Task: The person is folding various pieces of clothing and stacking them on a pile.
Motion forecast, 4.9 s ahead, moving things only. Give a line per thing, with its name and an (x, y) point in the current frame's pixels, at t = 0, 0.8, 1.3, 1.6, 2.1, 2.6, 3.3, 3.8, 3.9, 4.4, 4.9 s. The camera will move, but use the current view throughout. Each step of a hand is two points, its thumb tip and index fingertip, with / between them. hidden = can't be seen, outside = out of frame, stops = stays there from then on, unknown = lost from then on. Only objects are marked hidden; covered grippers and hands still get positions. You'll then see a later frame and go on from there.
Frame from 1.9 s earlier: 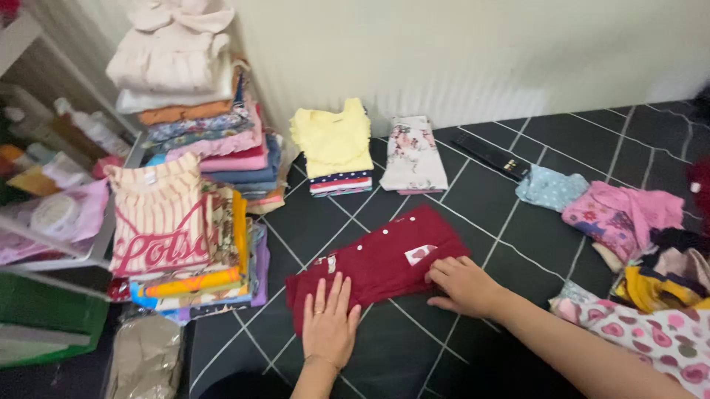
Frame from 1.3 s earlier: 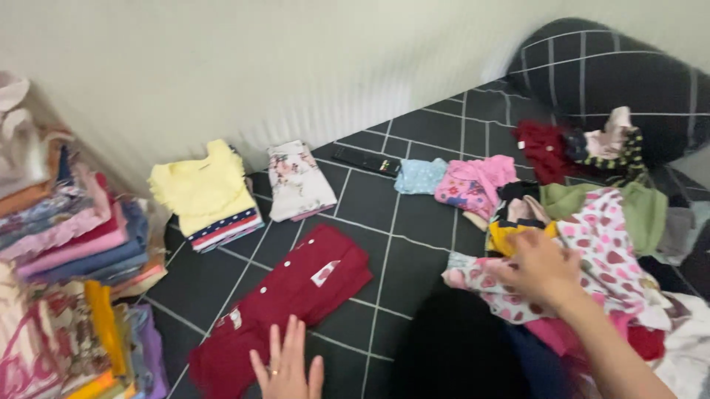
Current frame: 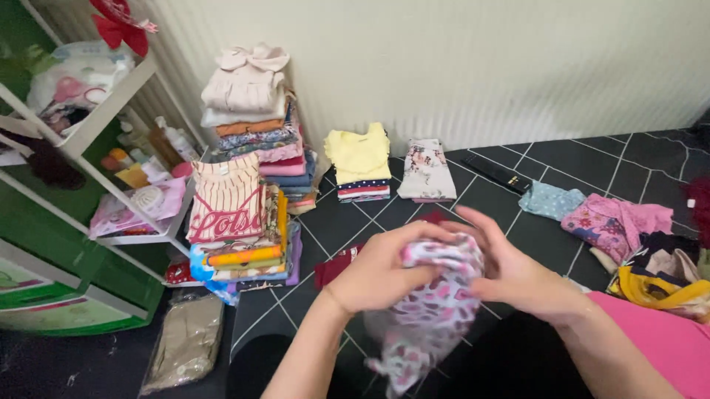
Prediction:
maroon buttoned top: (336, 267) (336, 267) (336, 267) (336, 267) (336, 267) (387, 149) (409, 183) (424, 198) (420, 201) (283, 129) (136, 105)
avocado print pants: (430, 299) (422, 228) (369, 229) (393, 229) (398, 243) (366, 248) (414, 256) (422, 268) (423, 271) hidden hidden
left hand: (439, 267)/(446, 238) (439, 192)/(404, 125) (370, 129)/(364, 130) (295, 224)/(294, 215) (320, 258)/(320, 267) (333, 267)/(303, 288) (409, 232)/(405, 216) (429, 246)/(420, 216) (430, 246)/(412, 217) (311, 182)/(305, 189) (210, 167)/(201, 149)
right hand: (467, 286)/(451, 215) (413, 188)/(407, 143) (388, 349)/(374, 327) (507, 233)/(497, 232) (470, 205)/(479, 204) (405, 218)/(413, 224) (432, 241)/(423, 239) (438, 259)/(442, 275) (441, 254)/(443, 272) (365, 187)/(363, 191) (225, 177)/(247, 181)

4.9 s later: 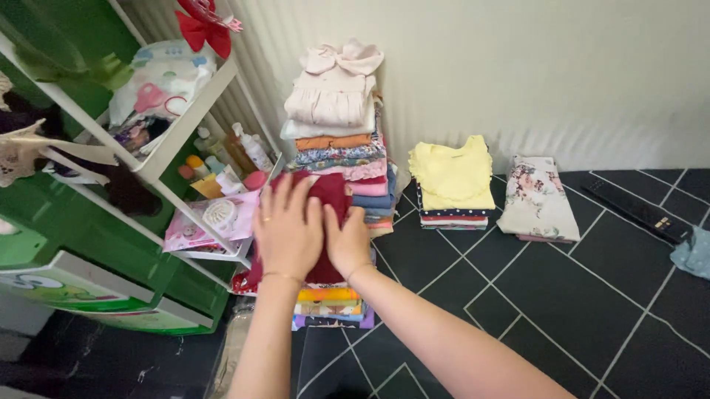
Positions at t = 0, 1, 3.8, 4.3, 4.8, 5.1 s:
maroon buttoned top: (316, 222) (319, 223) hidden (312, 237) stops
beige baby pants: hidden hidden outside (607, 319) (523, 310) (569, 317)
left hand: (315, 203)/(306, 180) (314, 206)/(291, 176) unknown
right hand: (324, 208)/(344, 211) (356, 230)/(363, 211) outside (688, 329)/(645, 309) (580, 289)/(557, 277) (699, 303)/(658, 281)

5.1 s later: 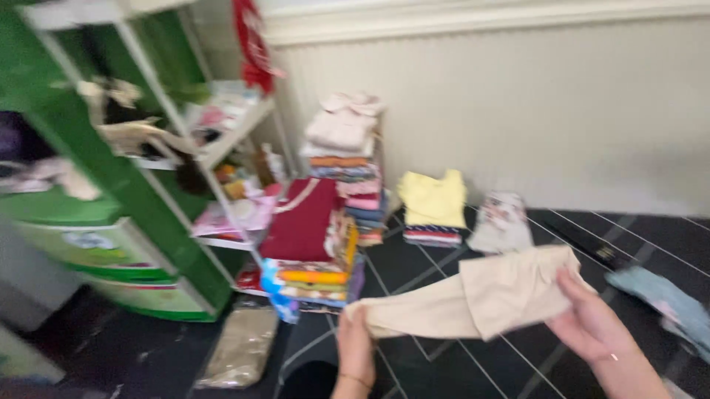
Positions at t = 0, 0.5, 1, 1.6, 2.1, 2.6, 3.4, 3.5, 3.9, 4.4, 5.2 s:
beige baby pants: (488, 295) (485, 307) (498, 300) (485, 241) (452, 274) (489, 254) (504, 273) (506, 266) (529, 282) (515, 238) (464, 305)
left hand: (360, 311)/(367, 306) (464, 307)/(452, 284) (485, 265)/(469, 236) (435, 199)/(444, 197) (390, 196)/(391, 192) (400, 195)/(404, 198) (439, 280)/(459, 301) (447, 288)/(483, 302) (459, 286)/(463, 277) (452, 249)/(449, 241) (441, 332)/(427, 330)
right hand: (562, 271)/(541, 260) (502, 285)/(484, 282) (540, 251)/(499, 253) (534, 202)/(524, 195) (524, 281)/(544, 261) (583, 250)/(569, 235) (533, 219)/(518, 213) (530, 221)/(516, 221) (593, 206)/(571, 195) (566, 259)/(563, 234) (465, 291)/(487, 295)

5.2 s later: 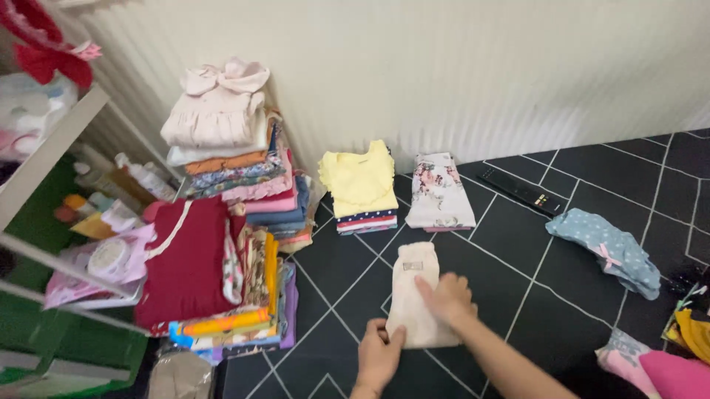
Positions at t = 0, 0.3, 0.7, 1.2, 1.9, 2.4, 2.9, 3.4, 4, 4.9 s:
beige baby pants: (419, 297) (421, 295) (448, 176) (438, 189) (450, 190) stops
blue polka dot shorts: (605, 246) (605, 246) (605, 246) (605, 246) (524, 278) (440, 363) outside (422, 179) (445, 325) (441, 334)
left hand: (400, 327)/(386, 324) (419, 322)/(414, 318) (431, 206)/(423, 203) (419, 273)/(406, 255) (484, 293)/(481, 267) (432, 343)/(432, 317) outside/(407, 396) (337, 369)/(329, 314) (359, 382)/(378, 326) (451, 350)/(443, 304)
right hand: (419, 277)/(443, 273) (421, 269)/(434, 267) (460, 159)/(468, 156) (458, 206)/(461, 190) (554, 277)/(542, 249) (498, 378)/(487, 350) outside (565, 357)/(528, 302) (551, 371)/(539, 319) (473, 348)/(452, 298)

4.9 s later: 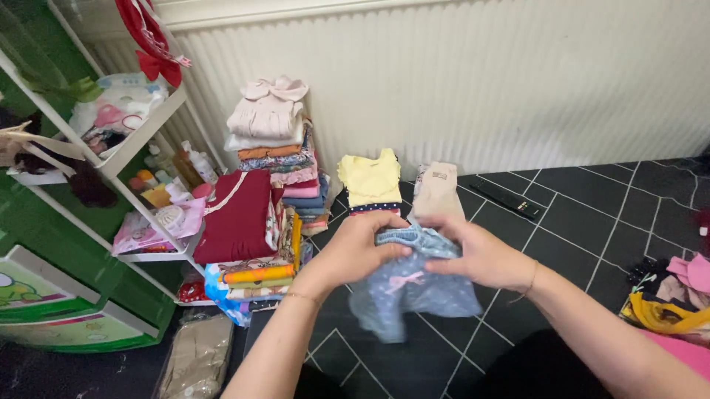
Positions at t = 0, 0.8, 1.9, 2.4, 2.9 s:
blue polka dot shorts: (413, 279) (404, 293) (403, 296) (407, 302) hidden
black remote control: (506, 198) (506, 198) (506, 198) (519, 201) (622, 214)
left hand: (409, 254)/(407, 230) (406, 335)/(413, 322) (379, 279)/(363, 270) unknown
right hand: (427, 264)/(417, 235) (442, 331)/(413, 291) (406, 285)/(406, 260) (533, 221)/(546, 204) (547, 232)/(569, 216)

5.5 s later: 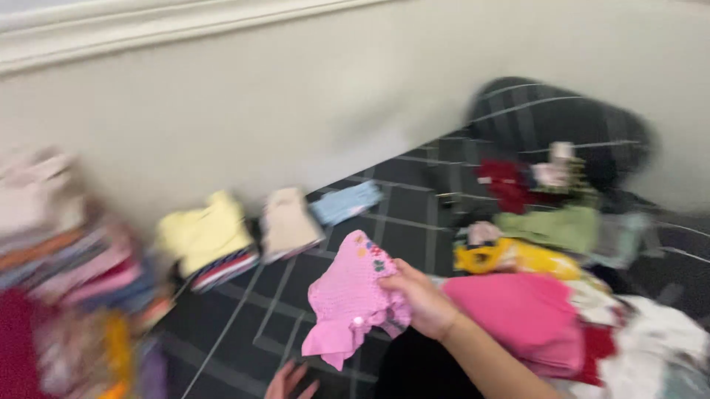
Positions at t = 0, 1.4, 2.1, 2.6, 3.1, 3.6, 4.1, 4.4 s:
pink top with colorful print: (357, 286) (257, 288) (283, 315) (280, 326) (280, 326) (280, 326) (280, 326) (288, 348)
pink dotted shorts: (331, 338) (290, 375) (290, 375) (294, 381) (358, 379) (301, 315) (290, 317) (286, 312)
right hand: (385, 280)/(375, 268) (334, 278)/(334, 271) (361, 315)/(357, 302) (308, 380)/(317, 372) (377, 352)/(363, 334) (345, 268)/(343, 261) (344, 282)/(352, 264) (339, 349)/(326, 324)

